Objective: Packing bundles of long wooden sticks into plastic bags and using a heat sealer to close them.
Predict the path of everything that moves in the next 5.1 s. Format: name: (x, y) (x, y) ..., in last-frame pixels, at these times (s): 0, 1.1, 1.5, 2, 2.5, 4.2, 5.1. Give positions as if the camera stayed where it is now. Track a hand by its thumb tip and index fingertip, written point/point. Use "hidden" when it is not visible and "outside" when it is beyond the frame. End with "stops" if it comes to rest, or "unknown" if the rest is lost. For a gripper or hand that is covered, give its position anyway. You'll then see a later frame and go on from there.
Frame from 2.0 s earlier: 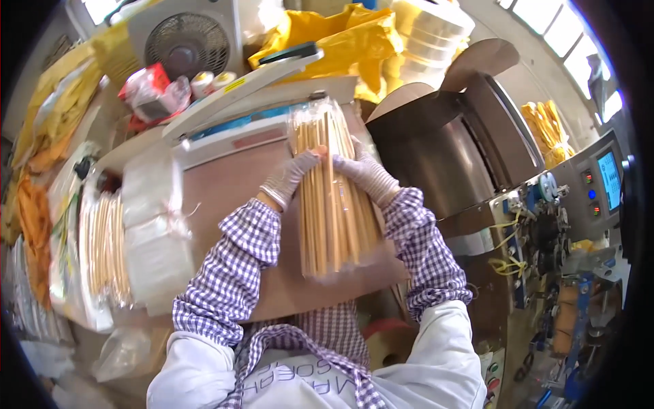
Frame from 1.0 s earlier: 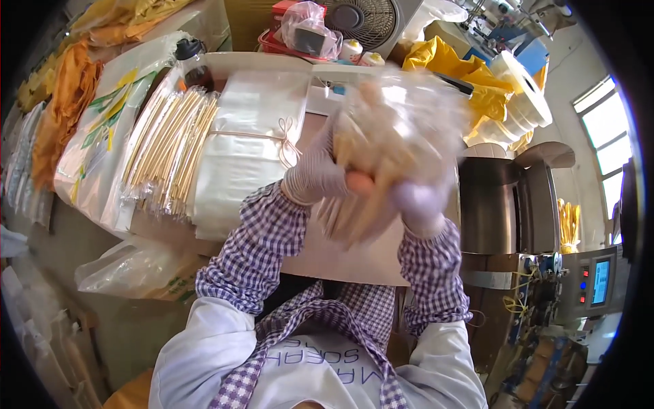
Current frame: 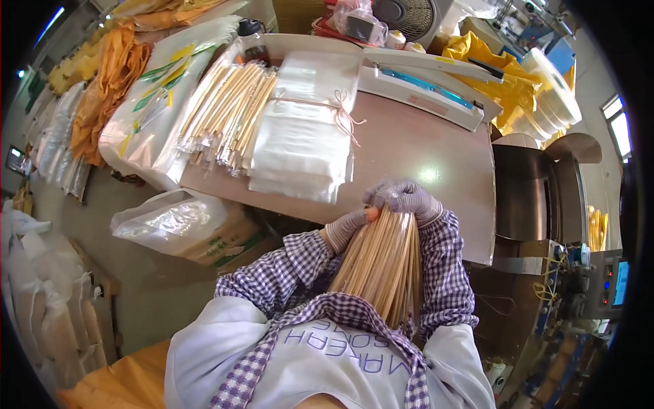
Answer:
bundle of wooden sticks: (383, 261) (358, 248) (359, 269) (364, 259) (373, 259) (416, 144) (431, 152)
clear plastic bag: hidden (327, 151) (339, 176) (371, 176) (395, 194) (420, 131) (437, 135)
left hand: (376, 210)/(394, 208) (318, 168)/(317, 170) (308, 154)/(312, 160) (369, 233)/(367, 225) (345, 250)/(347, 239) (373, 75)/(360, 78) (430, 131)/(422, 113)
right hand: (396, 207)/(378, 203) (338, 186)/(331, 185) (367, 214)/(353, 215) (396, 205)/(384, 198) (403, 275)/(404, 262) (486, 117)/(483, 118) (513, 80)/(513, 70)

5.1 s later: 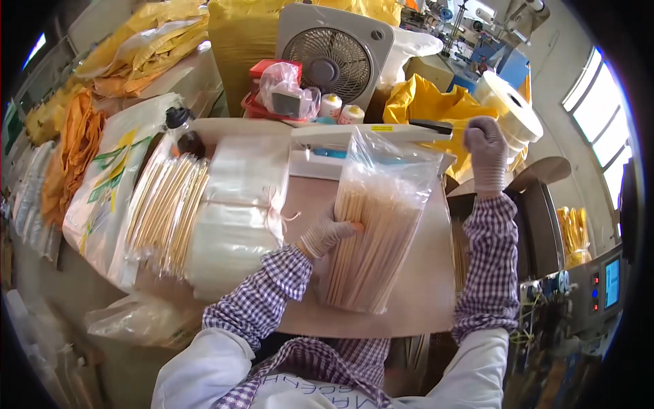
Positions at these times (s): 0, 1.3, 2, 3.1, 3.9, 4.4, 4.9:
bundle of wooden sticks: (370, 245) (366, 207) (362, 190) (176, 280) hidden hidden hidden
clear plastic bag: (376, 225) (366, 198) (362, 184) (176, 280) hidden hidden hidden
white heat sealer with lever: (363, 151) (340, 140) (370, 155) stops
large clear sack with green print: (143, 322) (143, 322) (177, 311) (164, 293) (146, 286) (138, 314) (138, 314)
left hand: (365, 227)/(361, 197) (353, 187)/(346, 189) (110, 301)/(109, 315) (127, 313)/(137, 321) (155, 291)/(167, 294) (406, 268)/(402, 257) (457, 242)/(438, 216)
right hand: (467, 132)/(466, 120) (413, 143)/(412, 131) (373, 163)/(388, 152) (174, 278)/(166, 267) (239, 251)/(228, 244) (424, 247)/(438, 223) (480, 242)/(487, 238)

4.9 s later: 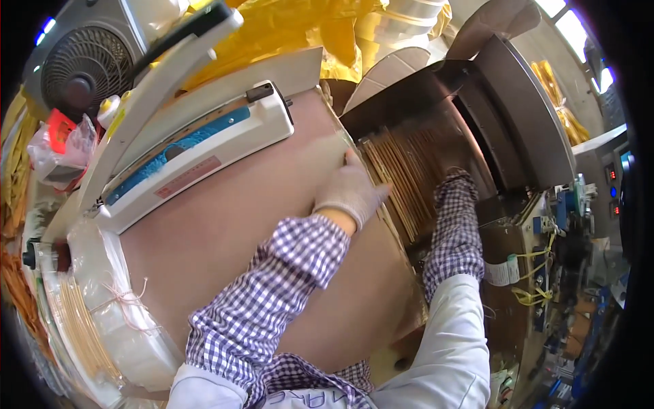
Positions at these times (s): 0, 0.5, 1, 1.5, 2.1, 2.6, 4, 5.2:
bundle of wooden sticks: (409, 184) (362, 207) (247, 392) (273, 400) (269, 386) (273, 388) (256, 390) (253, 382)
clear plastic bag: hidden hidden hidden hidden hidden hidden (169, 338) (218, 343)
left hand: (380, 185)/(334, 155) (382, 271)/(337, 169) outside/(238, 404) (164, 384)/(161, 366) (142, 343)/(132, 336) (152, 365)/(128, 347) (134, 387)/(146, 382) outside
right hand: (423, 146)/(432, 137) (380, 288)/(361, 147) outside outside/(216, 405) (207, 397)/(200, 384) (211, 398)/(204, 385) (179, 396)/(181, 385) outside/(251, 391)

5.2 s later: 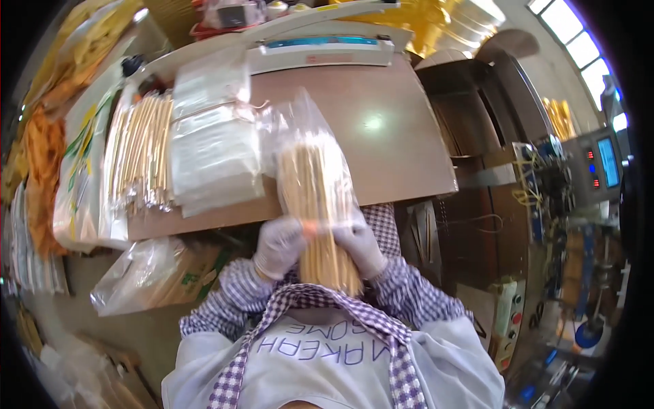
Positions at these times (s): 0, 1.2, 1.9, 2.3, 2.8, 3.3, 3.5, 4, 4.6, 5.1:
bundle of wooden sticks: (322, 215) (328, 130) stops
clear plastic bag: (312, 164) (322, 113) stops
bunch of yellow label tags: hidden (79, 138) (82, 121) (16, 159) (63, 138) (78, 141) (77, 141) (71, 126) (71, 162) (71, 162)
yellow label tag: (92, 111) (92, 111) (92, 111) (92, 111) (92, 111) (92, 111) (92, 111) (92, 111) (92, 111) (101, 101)
left hand: (315, 241)/(318, 233) (64, 148)/(65, 148) (71, 146)/(69, 148) (45, 155)/(49, 151) (53, 169)/(61, 169) (65, 172)/(72, 177) (65, 172)/(71, 177) (67, 163)/(70, 159) (61, 157)/(67, 158) (107, 101)/(96, 103)
right hand: (333, 231)/(329, 206) (426, 149)/(420, 154) (436, 152)/(429, 153) (425, 142)/(417, 145) (421, 143)/(412, 145) (425, 143)/(414, 145) (424, 143)/(414, 145) (429, 144)/(419, 147) (441, 159)/(436, 158) (446, 164)/(438, 169)

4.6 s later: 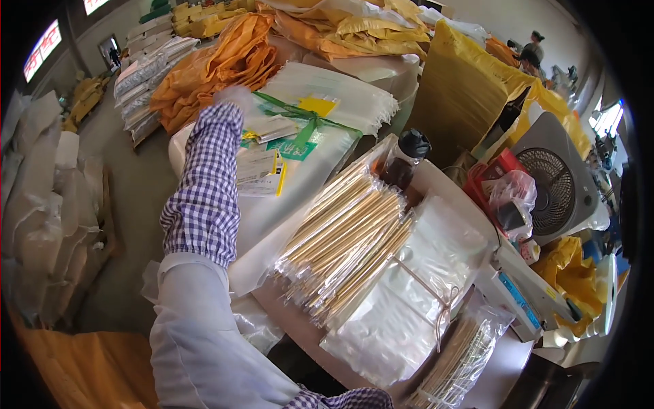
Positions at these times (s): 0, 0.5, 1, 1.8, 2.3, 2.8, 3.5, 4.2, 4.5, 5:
yellow label tag: (318, 105) (330, 104) (282, 49) (396, 289) (391, 361) (374, 321) (334, 276) (262, 132) (269, 150) hidden
left hand: (245, 99)/(249, 106) (334, 112)/(321, 96) (268, 58)/(270, 59) (364, 323)/(380, 304) (377, 356)/(375, 347) (351, 317)/(356, 308) (310, 272)/(314, 270) (235, 128)/(237, 137) (256, 160)/(238, 143) (494, 385)/(503, 374)
right hand: outside outside outside (391, 362)/(406, 330) (421, 362)/(416, 349) (498, 376)/(495, 374) (484, 380)/(483, 379) (485, 382)/(483, 381) (480, 388)/(479, 386) (517, 369)/(518, 365)

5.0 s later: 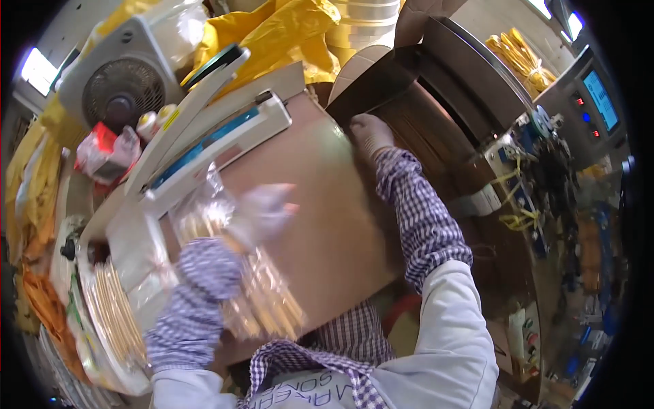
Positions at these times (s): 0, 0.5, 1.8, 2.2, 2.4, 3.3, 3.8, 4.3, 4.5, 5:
bundle of wooden sticks: (243, 276) (243, 276) (243, 276) (243, 276) (243, 276) (235, 261) (235, 301) (237, 292) (229, 303) (212, 297)
clear plastic bag: (213, 225) (213, 225) (213, 225) (213, 225) (213, 225) (226, 237) (238, 306) (244, 297) (236, 300) (223, 302)
bundle of wooden sticks: hidden hidden hidden (377, 137) (397, 167) (311, 360) (304, 355) (300, 344) (297, 353) (272, 365)
left hand: (294, 208)/(290, 184) (358, 155)/(362, 161) (395, 147)/(360, 135) (398, 143)/(362, 120) (397, 249)/(342, 151) (237, 279)/(233, 269) (297, 361)/(295, 352) (287, 350)/(287, 339) (269, 346)/(269, 333) (272, 353)/(264, 337)
right hand: (356, 124)/(354, 120) (380, 87)/(383, 88) (356, 141)/(359, 143) (380, 118)/(368, 113) (375, 246)/(402, 123) (277, 310)/(273, 307) (320, 354)/(311, 338) (314, 367)/(324, 334) (307, 368)/(308, 339) (376, 394)/(362, 367)

